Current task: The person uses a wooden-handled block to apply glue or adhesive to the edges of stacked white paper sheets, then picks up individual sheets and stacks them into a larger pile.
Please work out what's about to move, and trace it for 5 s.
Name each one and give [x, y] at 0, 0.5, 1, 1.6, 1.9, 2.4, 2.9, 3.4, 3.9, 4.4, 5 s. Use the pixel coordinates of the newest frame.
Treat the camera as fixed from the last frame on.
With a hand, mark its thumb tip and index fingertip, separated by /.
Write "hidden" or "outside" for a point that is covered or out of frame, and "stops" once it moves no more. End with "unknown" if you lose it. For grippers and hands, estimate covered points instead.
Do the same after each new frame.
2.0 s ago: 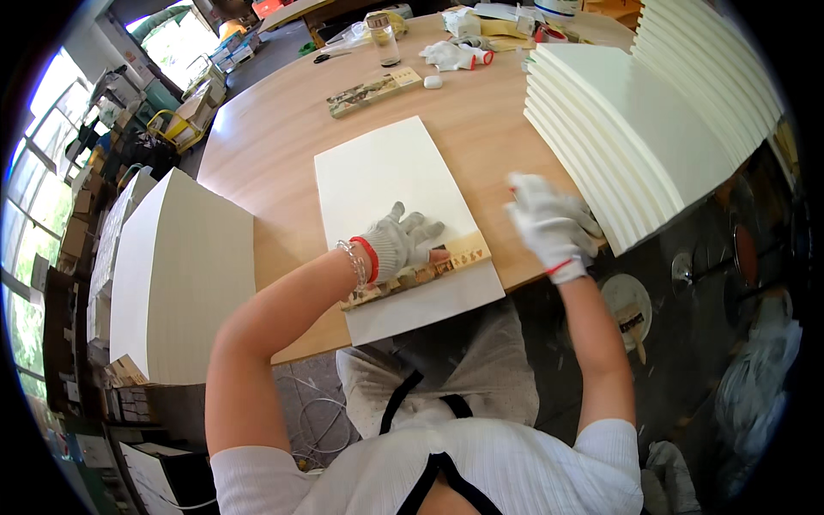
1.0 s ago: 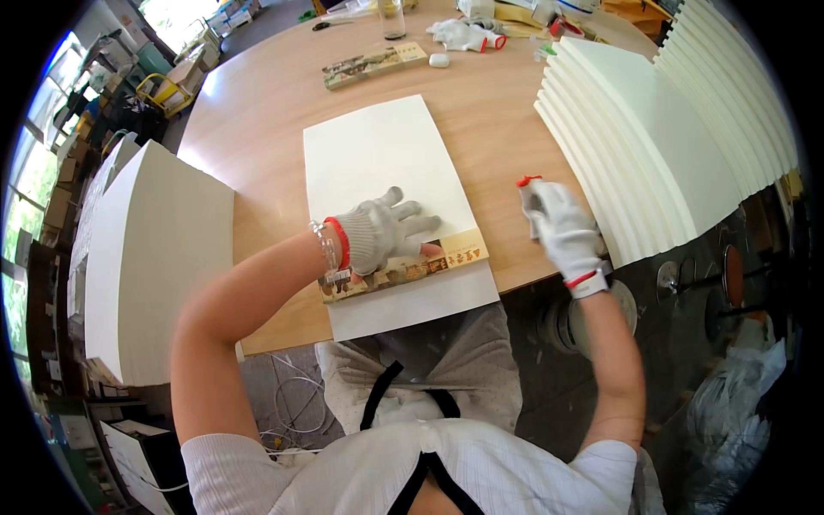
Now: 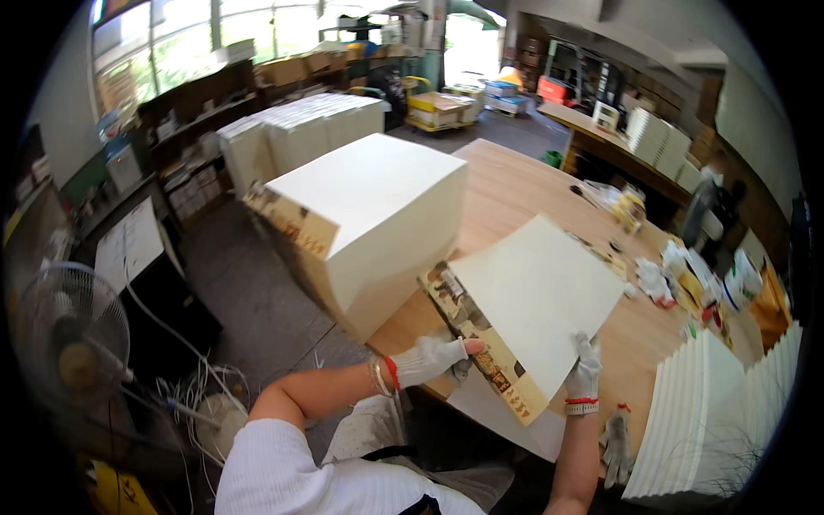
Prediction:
white paper pad with printed flap: [530, 309] [358, 191] [366, 175] stops
white paper pad with printed flap: [715, 412] [715, 412] [715, 412] [715, 412] [715, 412] [725, 407] [579, 352] [537, 348] stops
left hand: [478, 343]/[472, 346] [281, 204]/[246, 193] [262, 188]/[258, 186] [700, 423]/[684, 455] [703, 419]/[689, 462] [723, 404]/[720, 411] [534, 329]/[548, 321] [487, 334]/[486, 330] [438, 393]/[452, 364] [439, 395]/[454, 365] [451, 414]/[503, 377]
right hand: [578, 331]/[578, 317] [425, 180]/[435, 198] [448, 195]/[446, 212] [601, 446]/[593, 453] [606, 461]/[597, 462] [591, 464]/[589, 451] [632, 410]/[618, 404] [577, 388]/[575, 386] [574, 391]/[571, 392] [574, 393]/[575, 395] [560, 417]/[555, 413]

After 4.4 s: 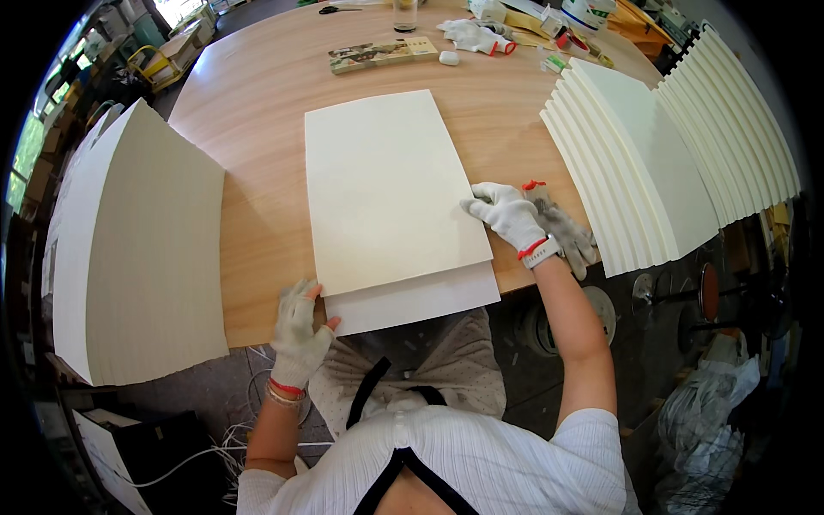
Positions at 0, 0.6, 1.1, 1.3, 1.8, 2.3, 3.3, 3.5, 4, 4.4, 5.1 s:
loose grey work glove with red cuff: [561, 229] [561, 229] [561, 229] [561, 229] [540, 218] [313, 296] [559, 226] stops
white paper pad with printed flap: [389, 191] [383, 187] [387, 182] [390, 182] [390, 183] [382, 179] [368, 175] [350, 183] [68, 238] [79, 254] [71, 233]
left hand: [334, 321]/[316, 285] [359, 331]/[366, 259] [337, 270]/[335, 270] [338, 268]/[330, 259] [371, 253]/[440, 246] [385, 263]/[447, 233] [350, 254]/[354, 277] [318, 250]/[332, 256] [59, 340]/[42, 342] [71, 336]/[68, 348] [595, 234]/[603, 221]
right hand: [464, 202]/[468, 201] [468, 245]/[461, 241] [452, 253]/[458, 240] [453, 248]/[462, 235] [541, 219]/[543, 198] [328, 318]/[323, 309] [437, 154]/[430, 164] [425, 143]/[415, 134] [133, 108]/[140, 116] [99, 180]/[135, 171] [519, 205]/[516, 191]

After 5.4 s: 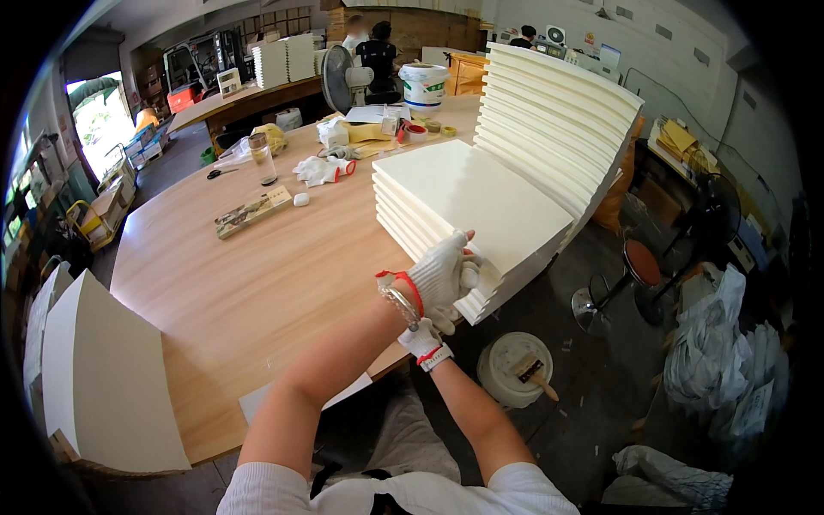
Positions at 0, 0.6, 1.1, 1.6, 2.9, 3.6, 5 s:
loose grey work glove with red cuff: [415, 304] [415, 304] [415, 304] [415, 304] [415, 304] [415, 304] [295, 397]
white paper pad with printed flap: [474, 200] [459, 184] [275, 320] [268, 325] [256, 325] [267, 318] [263, 317]
left hand: [467, 229]/[472, 252] [404, 199]/[417, 200] [239, 354]/[245, 342] [236, 367]/[233, 365] [289, 439]/[266, 378] [252, 396]/[252, 396] [271, 381]/[324, 366]
right hand: [388, 323]/[390, 316] [416, 295]/[400, 288] [344, 310]/[345, 317] [329, 316]/[332, 317] [334, 347]/[336, 345] [333, 358]/[339, 348] [319, 384]/[324, 383]

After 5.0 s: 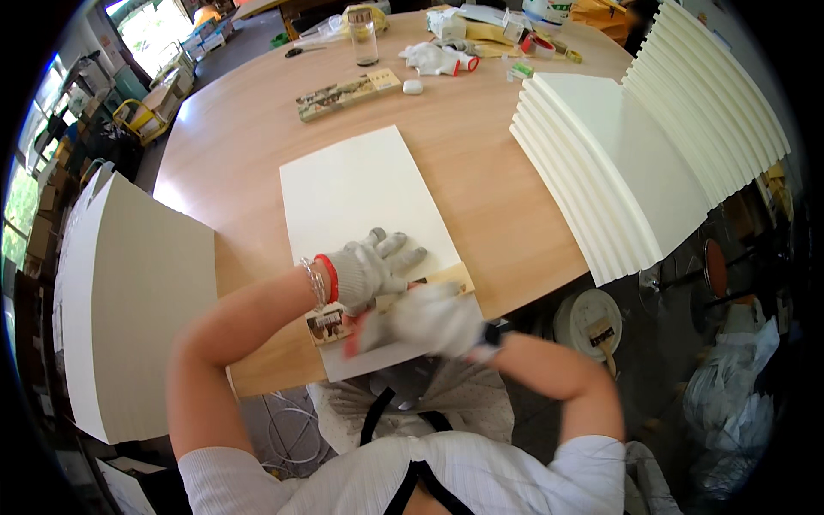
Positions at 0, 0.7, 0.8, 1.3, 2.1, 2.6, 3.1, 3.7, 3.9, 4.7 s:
loose grey work glove with red cuff: [384, 327] [537, 232] stops
white paper pad with printed flap: [364, 225] [359, 231] [352, 237] [256, 250] [80, 317] [74, 296] stops
white paper pad with printed flap: [631, 148] [631, 148] [631, 148] [631, 148] [631, 148] [631, 148] [631, 148] [635, 133] [632, 138] [370, 226]
left hand: [355, 302]/[423, 290] [358, 322]/[381, 325] [341, 309]/[361, 317] [249, 363]/[245, 338] [82, 385]/[77, 383] [371, 327]/[374, 288] [626, 180]/[640, 226] [621, 135]/[624, 141] [570, 116]/[577, 117] [315, 268]/[314, 263]
right hand: [413, 312]/[420, 312] [434, 222]/[430, 230] [428, 215]/[420, 225] [356, 181]/[343, 162] [99, 220]/[130, 226] [477, 219]/[470, 212] [499, 235]/[492, 225] [511, 242]/[508, 231] [584, 224]/[558, 211] [447, 232]/[444, 228]

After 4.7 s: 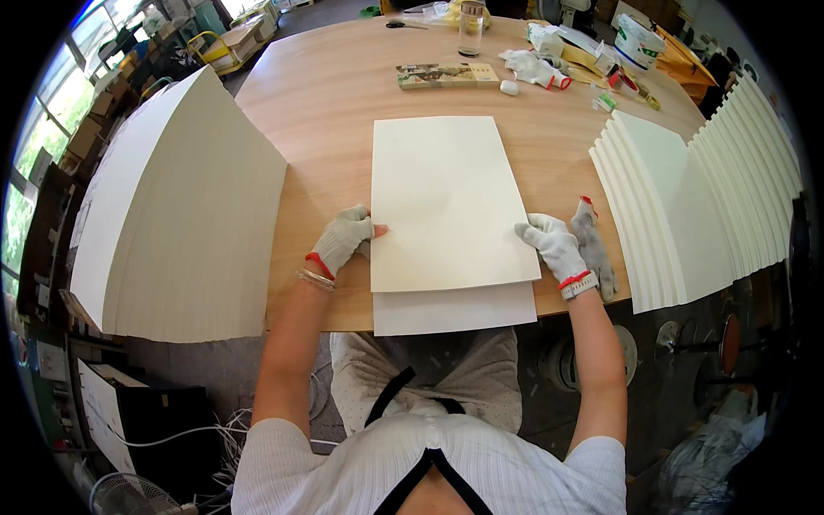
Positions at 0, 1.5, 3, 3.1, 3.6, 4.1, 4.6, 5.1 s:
loose grey work glove with red cuff: [592, 246] [592, 246] [442, 285] [367, 294] [583, 255] stops
white paper pad with printed flap: [447, 202] [445, 202] [442, 195] [447, 191] [454, 196] [442, 197] [414, 187] [77, 203]
left hand: [384, 226]/[382, 222] [404, 330]/[421, 273] [415, 266]/[482, 264] [417, 266]/[488, 270] [414, 272]/[483, 270] [418, 287]/[450, 309] [362, 253]/[369, 267] [69, 276]/[52, 279]
right hand: [518, 226]/[513, 223] [512, 265]/[511, 262] [460, 296]/[458, 285] [378, 313]/[379, 304] [588, 270]/[590, 263] [504, 211]/[499, 219] [488, 173]/[481, 163] [175, 82]/[188, 81]

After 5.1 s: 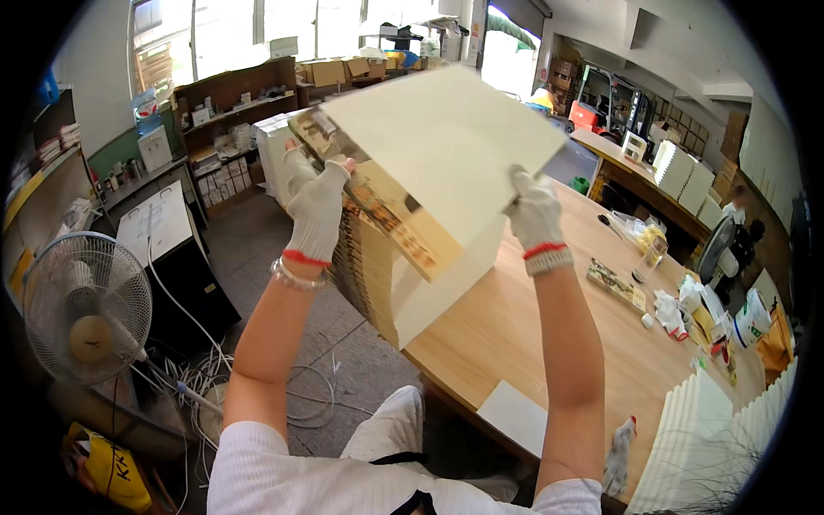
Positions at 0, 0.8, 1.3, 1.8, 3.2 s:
white paper pad with printed flap: [431, 154] [484, 178] stops
white paper pad: [715, 438] [715, 438] [715, 438] [708, 450] [565, 369]
left hand: [342, 162]/[313, 140] [569, 376]/[592, 356] [688, 460]/[672, 464] [694, 450]/[687, 452] [515, 356]/[515, 352]
right hand: [515, 165]/[511, 167] [600, 393]/[616, 380] [609, 503]/[622, 498] [596, 503]/[609, 495] [592, 414]/[586, 412]

